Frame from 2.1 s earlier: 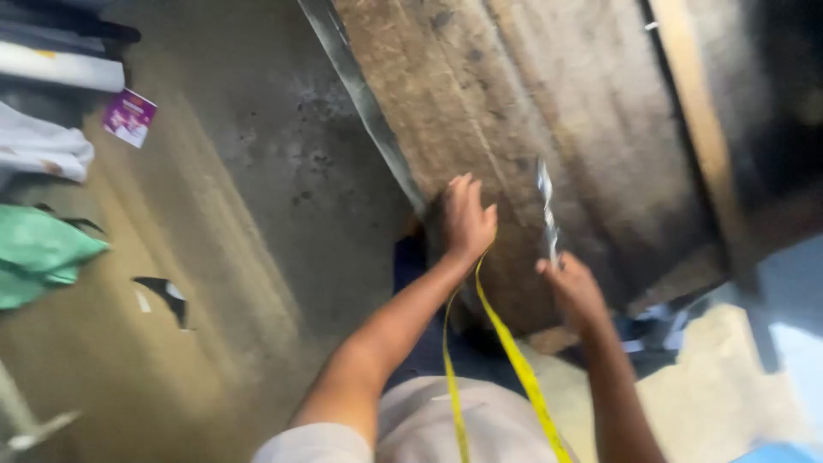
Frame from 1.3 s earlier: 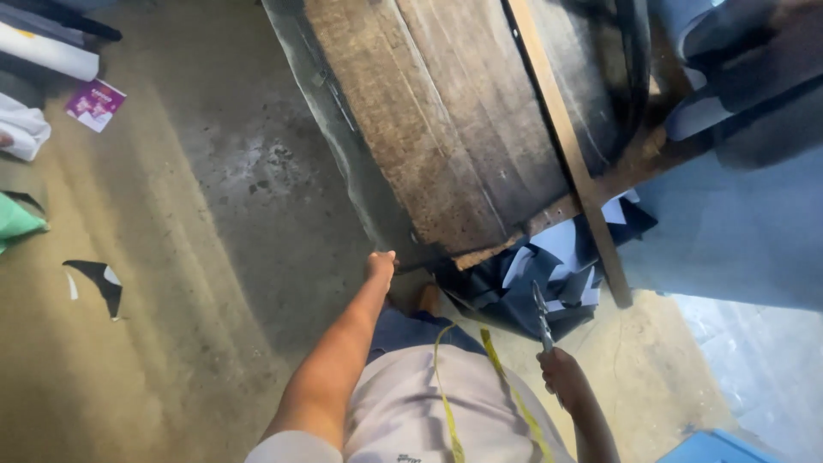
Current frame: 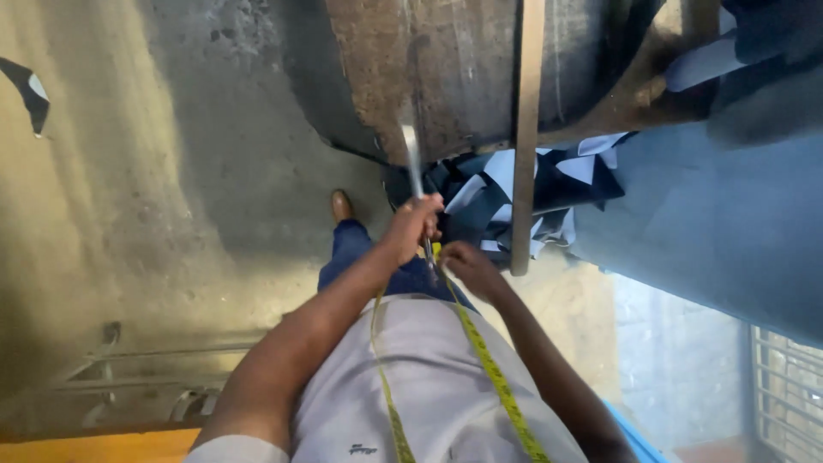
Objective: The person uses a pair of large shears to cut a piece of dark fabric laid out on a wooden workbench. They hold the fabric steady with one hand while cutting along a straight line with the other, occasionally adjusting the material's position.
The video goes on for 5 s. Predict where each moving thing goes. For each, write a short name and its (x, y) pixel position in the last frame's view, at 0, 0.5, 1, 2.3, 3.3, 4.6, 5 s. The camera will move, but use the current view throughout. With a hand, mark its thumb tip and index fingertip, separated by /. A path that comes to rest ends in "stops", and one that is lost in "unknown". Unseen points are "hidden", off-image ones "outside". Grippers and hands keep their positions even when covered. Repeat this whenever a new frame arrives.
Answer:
large metal shears: (419, 203) (431, 209) (446, 236) (434, 205) (428, 176) (422, 141) (421, 128)
dark mesh fabric: (457, 71) (457, 71) (451, 129) (448, 141) (445, 139) (441, 133) (441, 127)
left hand: (439, 200)/(437, 203) (450, 202)/(448, 209) (419, 165)/(419, 172) (420, 169)/(422, 172) (418, 171)/(417, 173) (413, 175)/(408, 183) (417, 173)/(415, 176)
right hand: (445, 258)/(441, 253) (428, 265)/(427, 254) (441, 271)/(443, 282) (420, 236)/(432, 247) (415, 208)/(421, 218) (405, 164)/(418, 180) (405, 150)/(418, 164)

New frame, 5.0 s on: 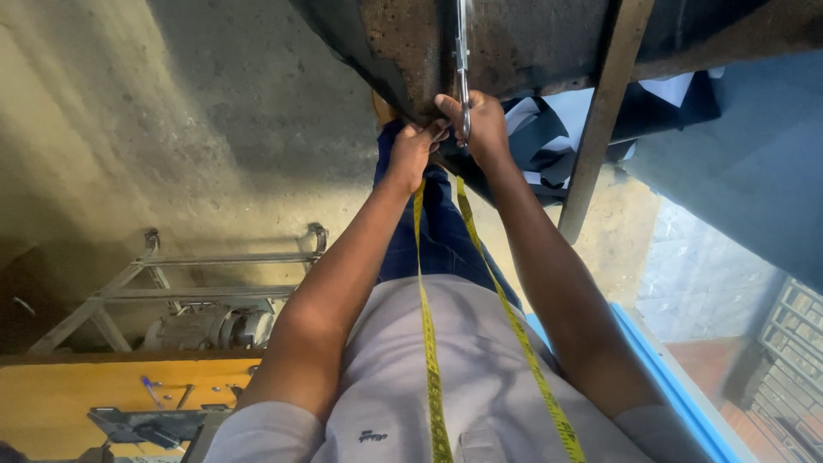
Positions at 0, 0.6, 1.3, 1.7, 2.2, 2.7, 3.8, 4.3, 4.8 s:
large metal shears: (462, 62) (461, 8) outside outside outside outside outside outside outside
dark mesh fabric: (489, 45) (502, 23) (512, 0) (511, 6) outside outside outside outside outside
left hand: (452, 120)/(448, 119) (443, 121)/(442, 115) (448, 119)/(447, 126) (443, 143)/(450, 139) outside outside outside outside outside
right hand: (437, 98)/(454, 116) (433, 46)/(456, 63) outside/(456, 14) (445, 5)/(448, 14) outside/(449, 0) outside outside outside outside

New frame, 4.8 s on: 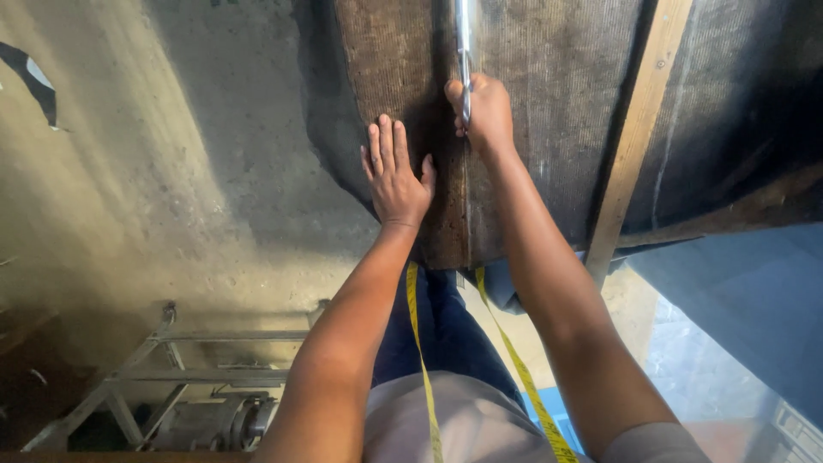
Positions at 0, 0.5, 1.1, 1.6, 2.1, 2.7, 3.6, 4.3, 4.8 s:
large metal shears: (464, 51) (463, 4) outside outside outside outside outside (624, 227) (753, 251)
dark mesh fabric: (534, 122) (540, 105) (553, 87) (552, 79) (560, 64) (564, 50) (563, 70) (549, 122) (599, 147)
long wooden ruler: (634, 144) (634, 144) (634, 144) (634, 144) (634, 144) (634, 144) (634, 144) (648, 174) (742, 252)
right hand: (451, 86)/(460, 99) (452, 41)/(453, 57) outside outside outside outside outside (576, 261)/(605, 269) (701, 273)/(738, 285)

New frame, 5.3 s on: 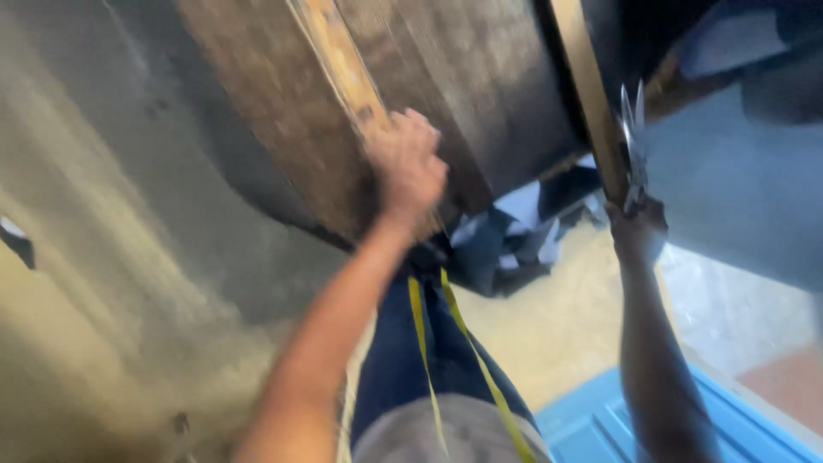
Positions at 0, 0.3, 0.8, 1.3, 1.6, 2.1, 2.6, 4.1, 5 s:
large metal shears: (634, 157) (644, 158) (667, 131) (651, 205) (625, 248) (633, 232) (624, 227) (614, 228) (615, 231)
dark mesh fabric: (476, 90) (444, 98) (460, 97) (455, 129) (455, 129) (456, 153) (482, 161) (486, 170) (482, 172)
long wooden ruler: (604, 135) (594, 125) (624, 96) (705, 145) (809, 202) stops
left hand: (432, 161)/(431, 123) (449, 208)/(436, 167) (441, 209)/(429, 170) (531, 219)/(521, 212) (511, 181)/(519, 188) (570, 153)/(565, 157) (582, 150)/(581, 164) (576, 162)/(573, 160) (579, 170)/(563, 169)
right hand: (606, 207)/(637, 197) (616, 207)/(651, 201) (647, 184)/(662, 179) (648, 246)/(658, 249) (653, 294)/(665, 293) (657, 275)/(660, 285) (646, 272)/(652, 281) (639, 270)/(636, 275) (637, 271)/(628, 275)

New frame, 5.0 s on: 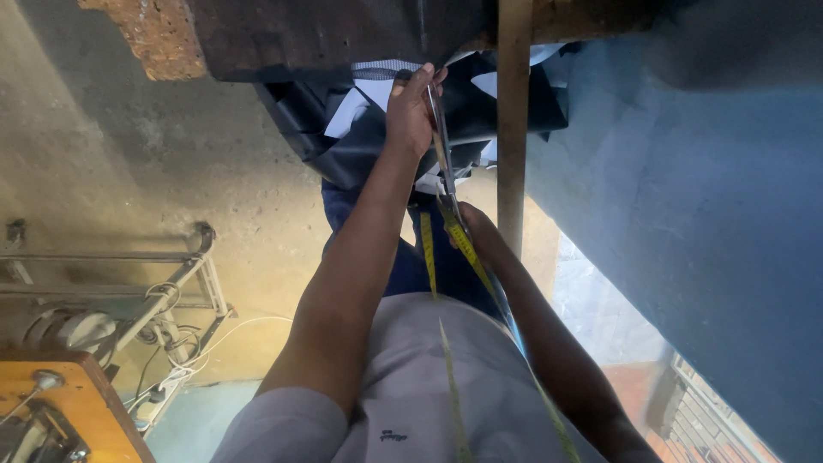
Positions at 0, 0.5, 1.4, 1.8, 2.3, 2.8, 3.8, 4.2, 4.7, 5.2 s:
large metal shears: (445, 165) (440, 153) (447, 168) (444, 169) (447, 169) (532, 178) (522, 162) (523, 161) (524, 163) (532, 180)
dark mesh fabric: (347, 36) (344, 41) (347, 48) (346, 49) (345, 54) (344, 51) (340, 58) (340, 56) (341, 55) (339, 48)
long wooden ruler: (512, 129) (512, 129) (512, 129) (512, 129) (512, 129) (491, 141) (488, 151) (491, 147) (488, 141) (471, 119)
left hand: (428, 68)/(422, 65) (412, 66)/(413, 76) (423, 71)/(414, 70) (416, 63)/(418, 73) (422, 76)/(424, 67) (439, 74)/(437, 65) (432, 70)/(433, 75) (418, 92)/(416, 86) (418, 83)/(417, 86) (401, 89)/(412, 92)
right hand: (442, 213)/(440, 218) (439, 211)/(435, 210) (441, 221)/(440, 223) (444, 229)/(445, 227) (447, 217)/(441, 225) (499, 212)/(529, 205) (497, 200)/(506, 209) (501, 197)/(509, 210) (501, 200)/(506, 206) (514, 232)/(504, 235)

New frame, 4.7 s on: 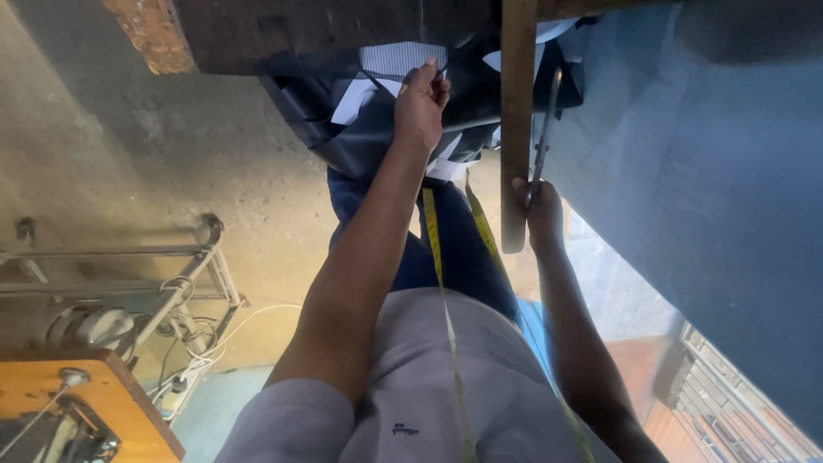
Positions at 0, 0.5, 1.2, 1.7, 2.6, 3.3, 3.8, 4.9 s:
large metal shears: (543, 144) (552, 161) (437, 167) (426, 150) (424, 132) (427, 134) (425, 118) (423, 99)
dark mesh fabric: (347, 35) (342, 23) outside (336, 7) (333, 20) stops
long wooden ruler: (517, 126) (507, 108) (492, 72) stops
left hand: (431, 63)/(430, 66) (414, 70)/(424, 72) (415, 71)/(402, 75) (408, 74)/(407, 85) (408, 71)/(415, 79) (411, 72)/(419, 70) stops
right hand: (519, 183)/(523, 189) (534, 216)/(523, 219) (436, 223)/(431, 222) (407, 194)/(409, 197) (405, 187)/(416, 196) (422, 190)/(422, 200) (413, 174)/(417, 183) (414, 160)/(417, 168)

